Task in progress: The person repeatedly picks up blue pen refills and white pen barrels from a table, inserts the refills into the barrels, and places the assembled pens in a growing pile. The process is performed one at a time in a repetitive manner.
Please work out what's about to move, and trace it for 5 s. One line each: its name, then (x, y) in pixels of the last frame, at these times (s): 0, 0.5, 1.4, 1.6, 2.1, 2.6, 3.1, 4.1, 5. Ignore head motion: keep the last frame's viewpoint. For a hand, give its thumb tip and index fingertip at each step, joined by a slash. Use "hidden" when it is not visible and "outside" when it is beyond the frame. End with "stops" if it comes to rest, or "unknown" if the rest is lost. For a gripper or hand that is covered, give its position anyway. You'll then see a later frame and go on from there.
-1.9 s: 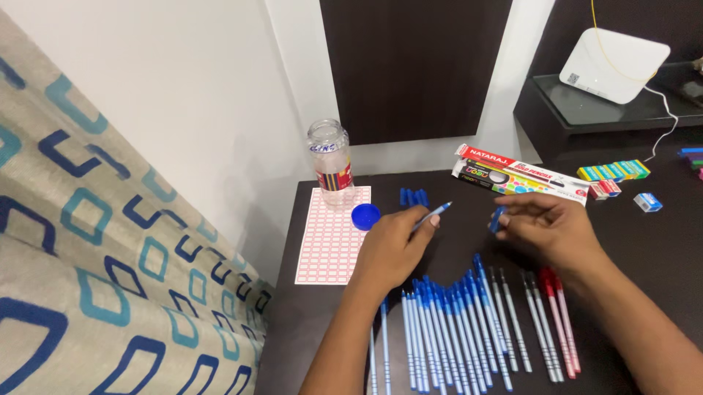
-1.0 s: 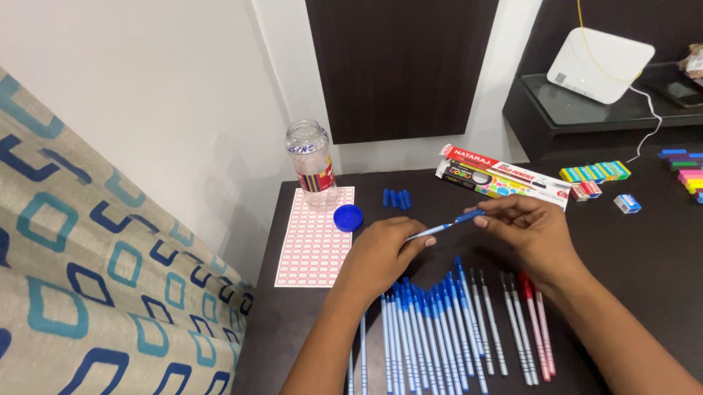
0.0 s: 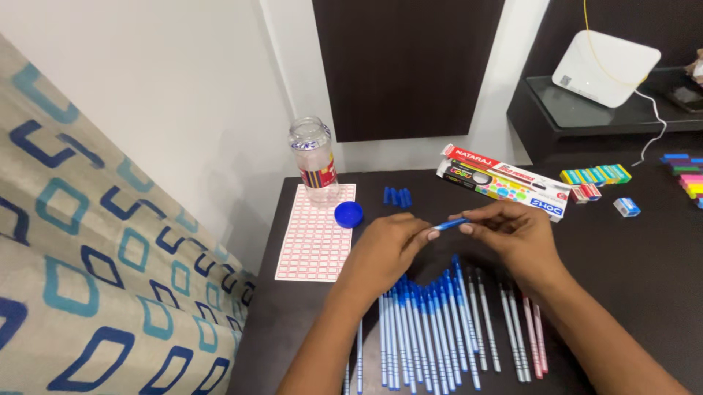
light blue pen: (431, 230) (378, 280) (361, 349) stops
light blue pen: (382, 338) (382, 338) (382, 338) (382, 338) (375, 321) (394, 289) (367, 198) (367, 213) (421, 228)
blue pen cap: (451, 224) (394, 262) (360, 306) hidden hidden hidden (362, 296) stops
blue pen cap: (406, 197) (406, 197) (406, 197) (406, 197) (406, 197) (406, 197) (406, 197) (454, 223) (457, 218)
left hand: (433, 235)/(428, 233) (384, 279)/(373, 250) (370, 340)/(356, 329) (381, 334)/(364, 332) (381, 317)/(364, 316) (400, 280)/(384, 282) (379, 195)/(388, 216) (370, 213)/(373, 211) (420, 235)/(420, 226)
right hand: (470, 229)/(465, 220) (471, 221)/(465, 206) (491, 210)/(482, 202) (491, 209)/(483, 201) (494, 206)/(484, 200) (495, 205)/(485, 200) (487, 212)/(478, 204) (456, 233)/(455, 216) (470, 223)/(465, 209)

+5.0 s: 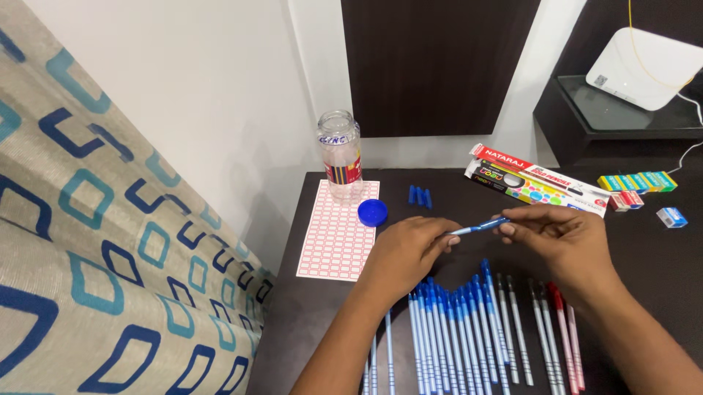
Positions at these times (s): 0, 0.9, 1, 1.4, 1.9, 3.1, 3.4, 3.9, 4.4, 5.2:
light blue pen: (457, 233) (452, 240) (455, 238) (408, 304) (401, 352) (396, 347) stops
light blue pen: hidden hidden hidden hidden (429, 356) (428, 249) (405, 201) (408, 199) (413, 208) (440, 221)
blue pen cap: (492, 223) (477, 233) (476, 229) (417, 286) (400, 302) (394, 298) stops
blue pen cap: (427, 199) (427, 199) (427, 199) (427, 199) (427, 199) (427, 199) (427, 199) (429, 203) (467, 222) (488, 212)
left hand: (457, 240)/(456, 231) (464, 245)/(463, 230) (464, 243)/(458, 232) (420, 303)/(401, 305) (414, 319)/(391, 320) (422, 223)/(418, 237) (406, 188)/(421, 210) (405, 201)/(410, 201) (416, 214)/(419, 202) (444, 226)/(446, 216)
right hand: (509, 229)/(503, 214) (495, 239)/(492, 225) (495, 235)/(489, 219) (503, 232)/(496, 216) (513, 226)/(504, 214) (517, 217)/(507, 206) (507, 224)/(497, 212) (435, 240)/(431, 202) (470, 236)/(468, 204) (501, 218)/(496, 205)

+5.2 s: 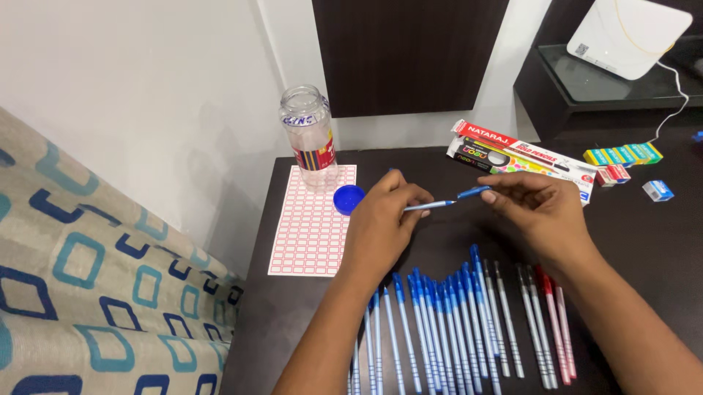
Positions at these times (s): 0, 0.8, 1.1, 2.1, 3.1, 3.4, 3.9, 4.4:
light blue pen: (422, 206) (417, 210) (430, 212) (409, 344) (402, 339) stops
light blue pen: (393, 342) (393, 342) (393, 342) hidden (396, 309) (400, 255) (405, 171) (387, 176)
blue pen cap: (472, 192) (455, 201) (456, 201) (408, 301) (396, 294) stops
left hand: (427, 211)/(428, 200) (436, 213)/(428, 201) (440, 216)/(432, 203) (425, 324)/(403, 297) (412, 321)/(392, 316) (387, 226)/(415, 235) (405, 196)/(409, 170) (400, 204)/(396, 170)
right hand: (487, 199)/(482, 185) (469, 209)/(464, 194) (472, 207)/(465, 190) (496, 191)/(485, 178) (511, 183)/(498, 174) (515, 181)/(501, 172) (516, 175)/(502, 170) (516, 173)/(502, 170)

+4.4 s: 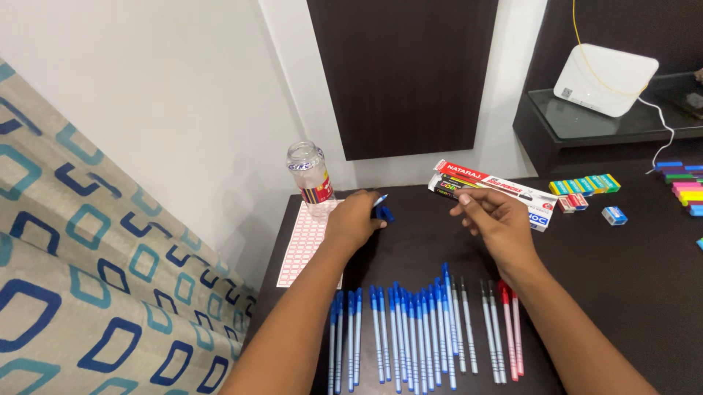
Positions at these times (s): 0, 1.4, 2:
light blue pen: (377, 203) (375, 222) (387, 229)
blue pen cap: (389, 215) (429, 223) (430, 223)
left hand: (383, 225)/(380, 198) (375, 226)/(382, 210) (386, 235)/(388, 225)
right hand: (463, 197)/(456, 195) (435, 226)/(432, 213) (435, 226)/(430, 215)

